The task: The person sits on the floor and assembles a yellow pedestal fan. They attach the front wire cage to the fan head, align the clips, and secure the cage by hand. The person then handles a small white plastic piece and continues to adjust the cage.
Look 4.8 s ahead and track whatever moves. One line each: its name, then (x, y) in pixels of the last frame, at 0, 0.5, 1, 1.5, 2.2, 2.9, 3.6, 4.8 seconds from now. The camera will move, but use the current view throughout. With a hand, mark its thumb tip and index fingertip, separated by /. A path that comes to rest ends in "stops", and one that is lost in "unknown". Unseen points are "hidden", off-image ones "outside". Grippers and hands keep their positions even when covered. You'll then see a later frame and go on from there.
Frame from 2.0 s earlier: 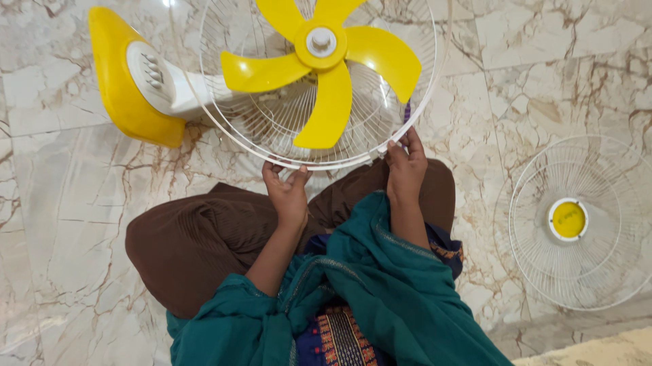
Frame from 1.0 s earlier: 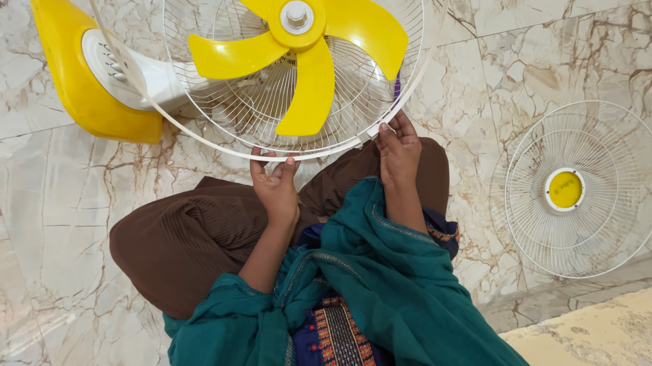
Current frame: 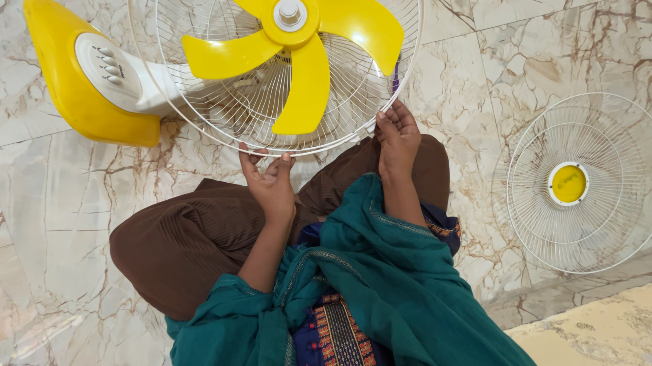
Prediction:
white plastic fan rim ring: (275, 16) (280, 17) (287, 20) (287, 27) (292, 29) (291, 27) (291, 24) (281, 27)
left hand: (287, 157)/(245, 142) (287, 156)/(243, 141) (283, 156)/(246, 140) (277, 152)/(248, 139) (253, 143)/(218, 122) (223, 128)/(220, 121) (194, 103)/(203, 102) (163, 77)/(157, 56)

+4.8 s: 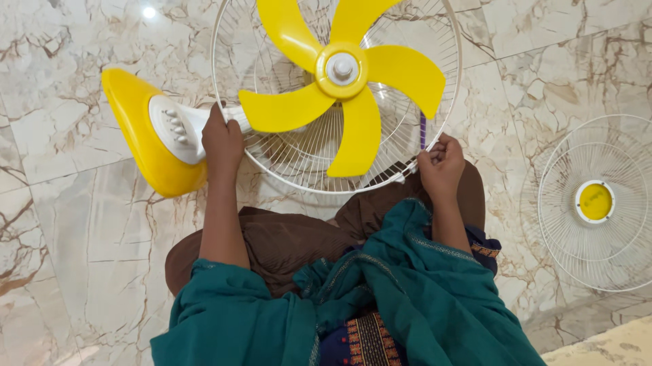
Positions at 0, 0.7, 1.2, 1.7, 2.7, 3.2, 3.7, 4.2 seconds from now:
yellow and white fan with rear cage: (342, 69) (334, 72) (332, 72) (331, 73) (335, 79) (338, 80) (338, 84) (341, 85)
left hand: (229, 122)/(223, 104) (228, 132)/(222, 117) (230, 122)/(211, 93) (227, 110)/(204, 79) (225, 121)/(207, 79) stops
right hand: (424, 152)/(435, 137) (425, 144)/(437, 128) (427, 143)/(437, 123) (428, 141)/(441, 115) (442, 42)/(441, 27) (435, 14)/(431, 2) outside outside

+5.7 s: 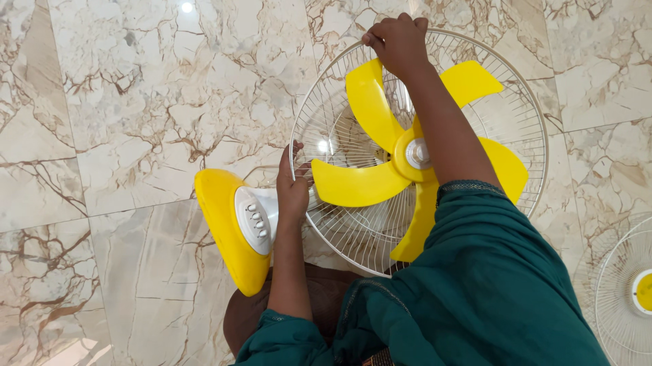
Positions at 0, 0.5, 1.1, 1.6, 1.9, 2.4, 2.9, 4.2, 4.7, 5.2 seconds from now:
white plastic fan rim ring: (419, 155) (425, 159) (423, 165) (424, 160) (425, 162) (425, 161) (423, 162) (421, 175) (421, 174) (416, 180)
yellow and white fan with rear cage: (419, 154) (421, 156) (424, 166) (420, 166) (419, 168) (418, 168) (419, 170) (427, 178) (424, 177) (419, 182)
left hand: (303, 183)/(296, 143) (306, 182)/(287, 138) (306, 187)/(295, 137) (306, 187)/(294, 138) (306, 187)/(295, 140) (303, 163)/(297, 143) (303, 165)/(299, 145) (305, 171)/(300, 149) stops
right hand: (364, 36)/(371, 41) (368, 42)/(377, 46) (359, 57)/(363, 57) (334, 75)/(336, 76) (331, 77)/(337, 77) (332, 78)/(335, 79) (336, 81)/(338, 80) (439, 57)/(432, 50) (489, 70)/(484, 79) (502, 83)/(490, 92)

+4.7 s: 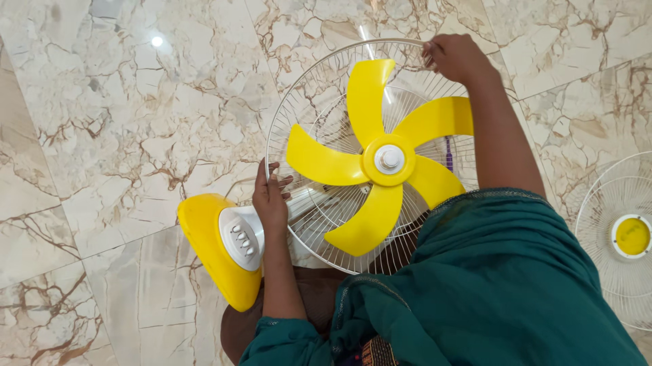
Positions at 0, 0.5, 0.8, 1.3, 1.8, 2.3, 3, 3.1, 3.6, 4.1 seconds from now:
yellow and white fan with rear cage: (389, 160) (386, 165) (386, 165) (386, 167) (386, 167) (382, 164) (382, 166) (382, 168) (380, 169) (383, 173)
left hand: (272, 177)/(265, 159) (270, 177)/(263, 159) (271, 176)/(263, 158) (272, 176)/(264, 157) (272, 175)/(265, 157) (269, 173)/(265, 157) (271, 176)/(269, 165) (272, 177)/(271, 167) (272, 182)/(274, 174) (276, 200)/(280, 192)
right hand: (427, 47)/(426, 56) (442, 57)/(434, 68) (444, 63)/(435, 69) (444, 67)/(441, 69) (444, 73)/(444, 72) (480, 102)/(465, 107) (485, 105)/(468, 111) (485, 105)/(468, 112) (481, 107)/(468, 110) (483, 110)/(467, 114)

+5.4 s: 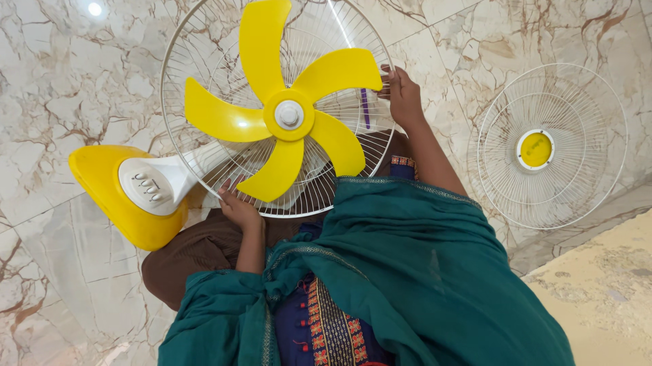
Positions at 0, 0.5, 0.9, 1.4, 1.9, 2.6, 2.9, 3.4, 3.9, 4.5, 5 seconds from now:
white plastic fan rim ring: (279, 100) (278, 89) (270, 70) (267, 81) (271, 90) (255, 71) (260, 70) (255, 69) (251, 69) (252, 70) (255, 77)
yellow and white fan with rear cage: (289, 115) (286, 102) (274, 67) (274, 81) (275, 92) (260, 68) (264, 64) (259, 65) (255, 66) (253, 66) (258, 73)
left hand: (220, 191)/(230, 180) (235, 186)/(244, 177) (213, 153)/(223, 146) (232, 172)/(235, 163) (265, 179)/(255, 176) (254, 173)/(245, 169) (252, 170)/(245, 166) (253, 167)/(246, 164) (316, 180)/(315, 173) (331, 190)/(341, 165) (275, 171)/(279, 164)
right hand: (392, 73)/(382, 71) (397, 80)/(383, 80) (392, 60)/(377, 65) (386, 64)/(371, 68) (382, 80)/(369, 79) (368, 75)/(359, 75) (369, 77)/(360, 75) (368, 81)/(360, 77) (358, 78)/(350, 77) stops

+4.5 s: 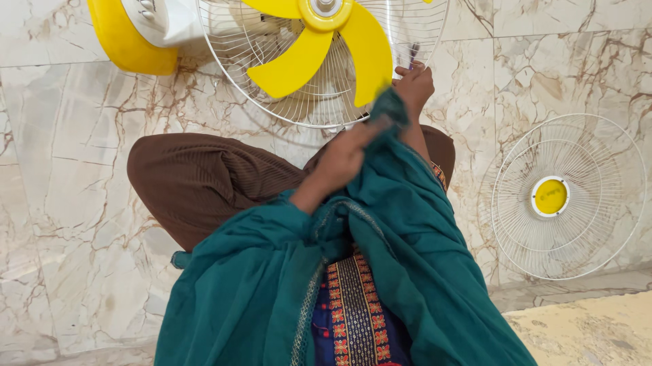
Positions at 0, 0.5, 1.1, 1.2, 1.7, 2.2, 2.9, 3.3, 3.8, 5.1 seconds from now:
white plastic fan rim ring: (322, 8) (325, 12) outside outside outside outside outside outside outside outside
yellow and white fan with rear cage: (325, 4) (330, 9) outside outside outside outside outside outside outside outside
left hand: (354, 154)/(376, 132) (302, 116)/(306, 114) (322, 114)/(304, 90) (320, 114)/(302, 90) (321, 115)/(303, 89) (322, 115)/(308, 94) (395, 287)/(404, 275) (377, 213)/(383, 213) (249, 75)/(216, 58) (206, 28)/(199, 20)
right hand: (419, 65)/(410, 62) (423, 65)/(415, 62) (417, 71)/(414, 68) (418, 70)/(414, 67) (421, 71)/(414, 65) (419, 68)/(423, 69) (421, 69)/(431, 54) (424, 71)/(436, 55) stops

